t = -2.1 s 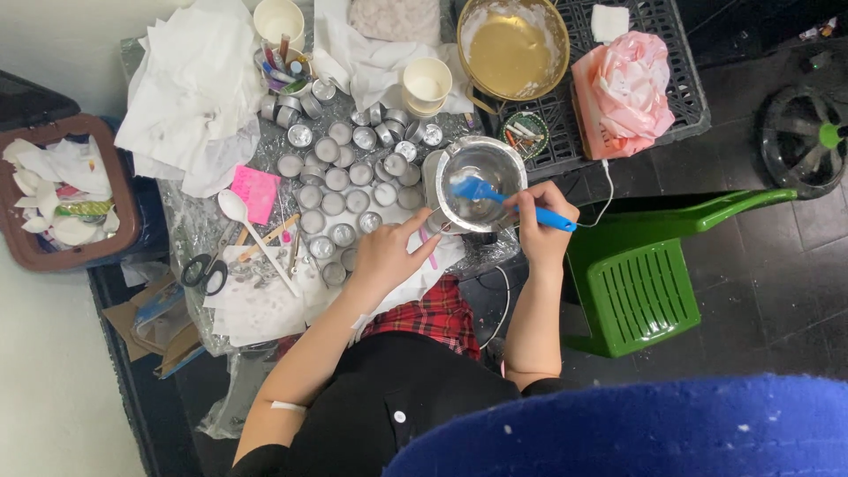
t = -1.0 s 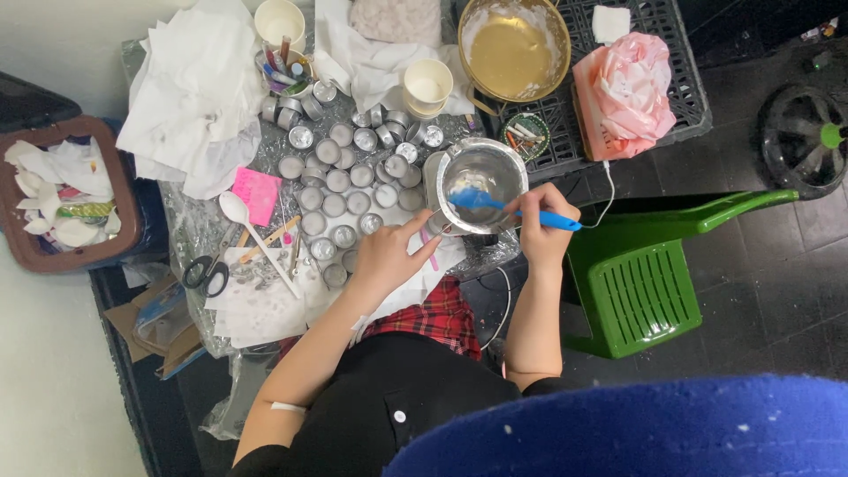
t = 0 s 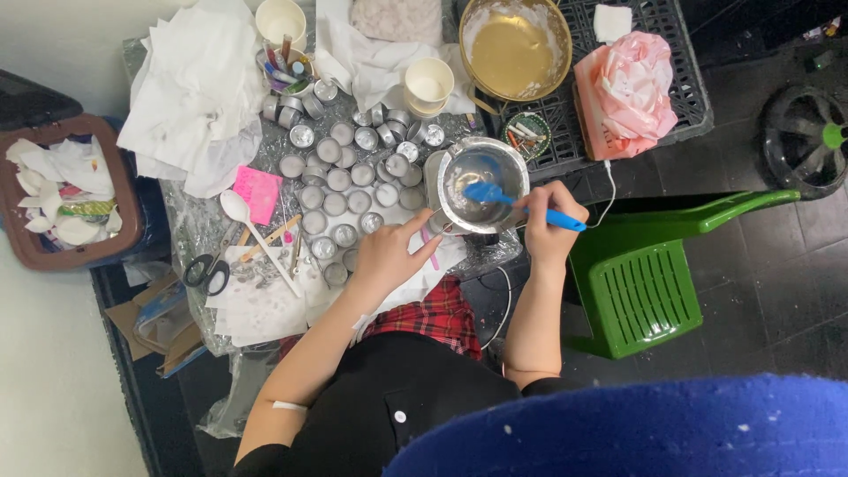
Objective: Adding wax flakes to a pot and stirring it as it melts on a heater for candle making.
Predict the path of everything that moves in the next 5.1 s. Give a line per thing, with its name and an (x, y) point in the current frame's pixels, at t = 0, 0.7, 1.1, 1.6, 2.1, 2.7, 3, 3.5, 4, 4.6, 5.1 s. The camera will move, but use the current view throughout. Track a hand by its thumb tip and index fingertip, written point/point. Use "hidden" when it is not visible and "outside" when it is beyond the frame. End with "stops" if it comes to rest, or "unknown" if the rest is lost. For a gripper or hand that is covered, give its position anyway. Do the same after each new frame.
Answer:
right hand: (532, 185)/(526, 200) (542, 188)/(528, 208) (528, 186)/(524, 199) (533, 184)/(526, 202) (542, 184)/(526, 206) (538, 182)/(524, 203) (532, 182)/(524, 202) (539, 181)/(528, 204) (550, 181)/(535, 206) (532, 180)/(522, 198) (537, 180)/(524, 202)

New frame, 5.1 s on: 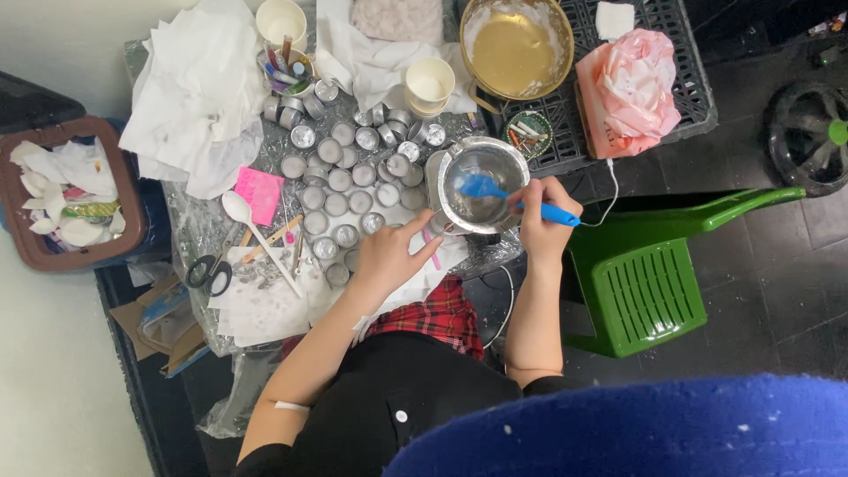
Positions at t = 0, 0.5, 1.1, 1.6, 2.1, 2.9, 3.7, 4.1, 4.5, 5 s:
blue silicone spatula: (519, 201) (517, 205) (521, 201) (520, 203) (520, 210) (524, 211) (542, 196) (540, 180) (522, 168) (498, 171)
right hand: (538, 180)/(525, 201) (539, 180)/(526, 203) (533, 180)/(525, 198) (538, 181)/(528, 206) (545, 184)/(535, 211) (554, 185)/(537, 208) (534, 189)/(556, 182) (537, 173)/(549, 177) (521, 163)/(528, 166) (500, 173)/(496, 173)

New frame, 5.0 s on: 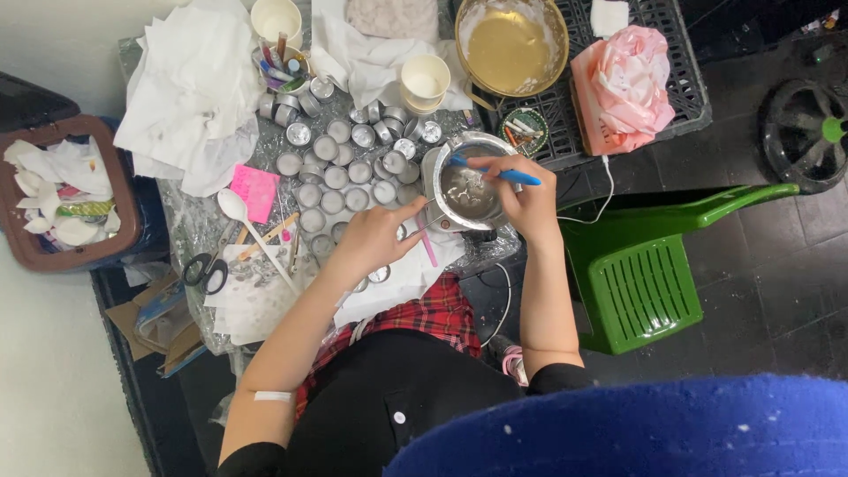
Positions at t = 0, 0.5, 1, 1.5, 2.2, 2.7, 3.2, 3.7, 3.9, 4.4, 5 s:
blue silicone spatula: (494, 170) (521, 170) (516, 169) (503, 210) (518, 178) (500, 181) (528, 193) (526, 210) (511, 201) (532, 202) (525, 197)
left hand: (423, 238)/(424, 198) (431, 228)/(423, 201) (429, 222)/(416, 201) (429, 224)/(416, 203) (428, 227)/(418, 204) stops
right hand: (496, 172)/(493, 171) (518, 172)/(516, 166) (505, 165)/(515, 154) (498, 193)/(491, 199) (528, 156)/(508, 167) (506, 165)/(484, 170) (527, 191)/(536, 183) (539, 199)/(530, 207) (529, 196)/(523, 204) (556, 184)/(537, 204) (544, 182)/(527, 200)

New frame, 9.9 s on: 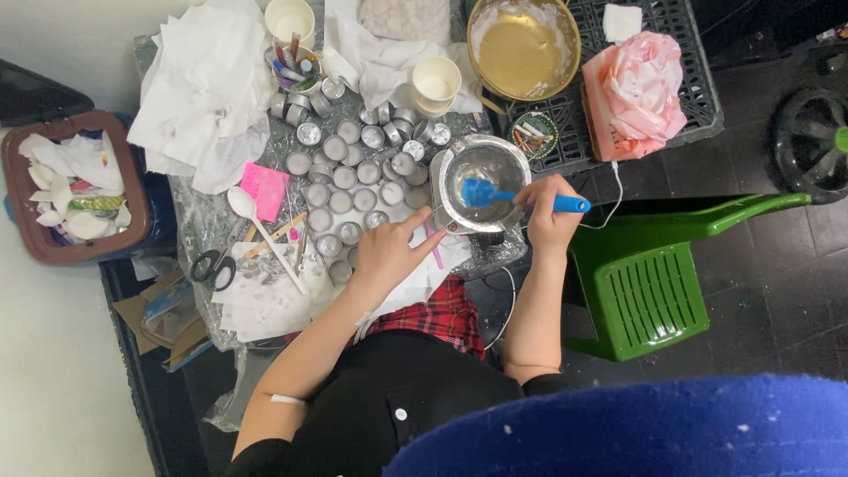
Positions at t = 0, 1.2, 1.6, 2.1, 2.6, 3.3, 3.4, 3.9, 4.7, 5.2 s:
blue silicone spatula: (525, 199) (533, 199) (539, 188) (545, 199) (531, 201) (548, 204) (537, 195) (544, 200) (532, 205) (527, 199)
right hand: (548, 176)/(533, 198) (552, 173)/(537, 197) (568, 167)/(549, 192) (571, 172)/(549, 198) (554, 178)/(539, 200) (575, 181)/(555, 206) (572, 177)/(553, 199) (569, 178)/(550, 203) (552, 180)/(535, 204) (552, 176)/(535, 199)

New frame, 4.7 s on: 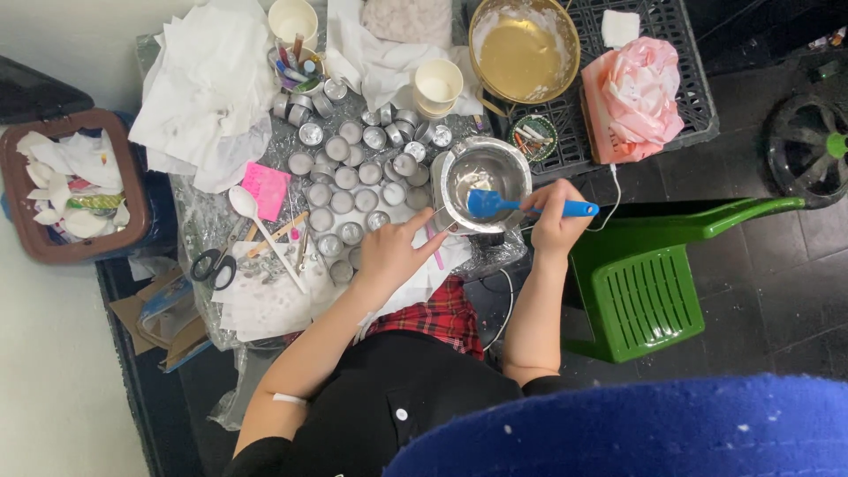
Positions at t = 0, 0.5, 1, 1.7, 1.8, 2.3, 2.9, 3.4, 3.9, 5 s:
blue silicone spatula: (533, 207) (527, 201) (561, 208) (550, 201) (547, 201) (542, 195) (567, 203) (578, 215) (582, 218) (532, 198)
white plastic spoon: (266, 235) (266, 235) (266, 235) (266, 235) (266, 235) (266, 235) (266, 235) (273, 264) (286, 248) (289, 249)
pink sticky note pad: (265, 191) (265, 191) (265, 191) (265, 191) (265, 191) (265, 191) (265, 191) (265, 191) (265, 191) (261, 173)
left hand: (444, 236)/(430, 210) (443, 236)/(429, 210) (443, 235)/(429, 209) (434, 247)/(428, 214) (414, 244)/(404, 209) (305, 263)/(292, 242) (292, 253)/(279, 257) (270, 288)/(261, 289) (295, 274)/(278, 267) (258, 175)/(239, 170)
right hand: (552, 181)/(536, 205) (552, 178)/(536, 200) (594, 200)/(580, 208) (593, 189)/(578, 199) (589, 188)/(573, 200) (590, 181)/(581, 188) (608, 202)/(602, 204) (643, 215)/(621, 220) (651, 226)/(625, 227) (581, 191)/(580, 188)

